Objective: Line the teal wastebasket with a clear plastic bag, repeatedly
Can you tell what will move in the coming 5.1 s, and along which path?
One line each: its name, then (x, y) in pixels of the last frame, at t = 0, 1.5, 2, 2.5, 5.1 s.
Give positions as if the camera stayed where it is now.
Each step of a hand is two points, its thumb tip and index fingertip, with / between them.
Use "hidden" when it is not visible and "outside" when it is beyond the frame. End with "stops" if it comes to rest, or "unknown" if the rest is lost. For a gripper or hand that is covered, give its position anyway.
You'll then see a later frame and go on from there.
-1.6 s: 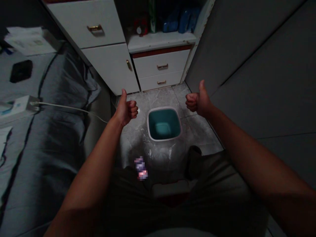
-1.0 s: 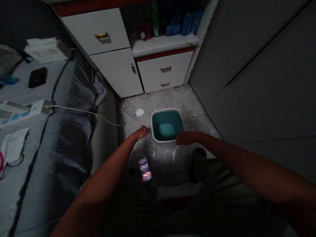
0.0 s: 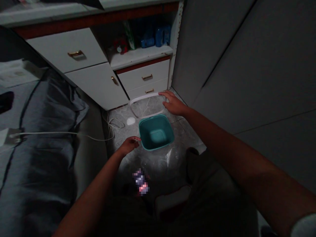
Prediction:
clear plastic bag: (162, 162) (158, 164) (158, 157) (159, 148) (154, 133)
left hand: (141, 144)/(141, 141) (130, 154)/(130, 147) unknown
right hand: (163, 104)/(158, 94) (188, 159)/(191, 161) unknown

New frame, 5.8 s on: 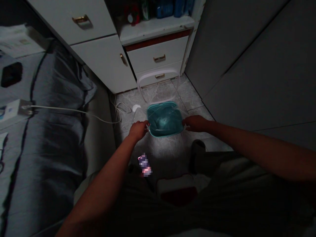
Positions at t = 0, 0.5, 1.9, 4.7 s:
left hand: (147, 130)/(149, 126) (146, 137)/(148, 139) (143, 109)/(143, 111) (154, 105)/(150, 105)
right hand: (187, 128)/(184, 126) (192, 132)/(191, 133) (180, 106)/(180, 108) (179, 110)/(179, 111)

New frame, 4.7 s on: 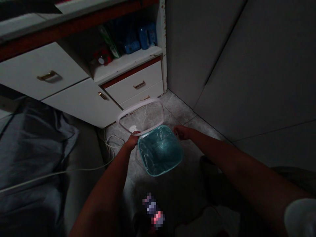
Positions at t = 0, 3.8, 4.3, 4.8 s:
left hand: (145, 134)/(142, 134) (145, 163)/(140, 148) stops
right hand: (173, 131)/(174, 132) (158, 152)/(156, 151) (159, 154)/(158, 154) (168, 158)/(170, 159)

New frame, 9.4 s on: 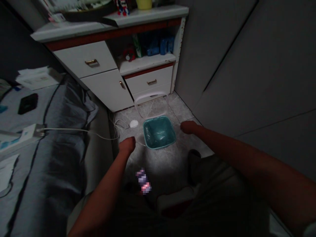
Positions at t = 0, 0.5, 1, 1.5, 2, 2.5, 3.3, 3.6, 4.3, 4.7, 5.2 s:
clear plastic bag: (159, 132) (159, 134) (156, 130) (153, 129) (144, 137) (158, 167) (169, 169) (169, 168) (165, 163) stops
left hand: (134, 141)/(134, 142) (137, 139)/(139, 140) (129, 121)/(129, 122) (110, 115)/(109, 116) (30, 121)/(38, 122) (80, 127)/(80, 124) (151, 174)/(154, 163) (149, 171)/(150, 169) (148, 149)/(147, 148) (150, 149)/(149, 147) (149, 148)/(146, 145)
right hand: (184, 130)/(183, 130) (184, 131)/(183, 131) (180, 104)/(177, 103) (195, 95)/(188, 94) unknown

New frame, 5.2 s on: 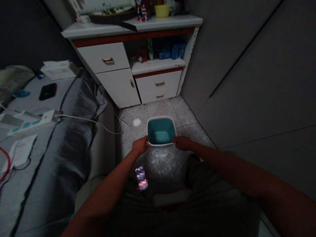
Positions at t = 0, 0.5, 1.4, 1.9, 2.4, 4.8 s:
white wastebasket rim: (161, 131) (161, 131) (161, 131) (162, 131) (159, 118) (159, 105)
left hand: (151, 146)/(148, 142) (132, 111)/(137, 127) (143, 123)/(141, 125) (143, 143)/(144, 142) (144, 140)/(146, 139) (135, 147)/(136, 143)
right hand: (177, 144)/(174, 143) (177, 108)/(180, 120) (166, 127)/(172, 130) (170, 145)/(170, 147) (171, 115)/(169, 117) unknown

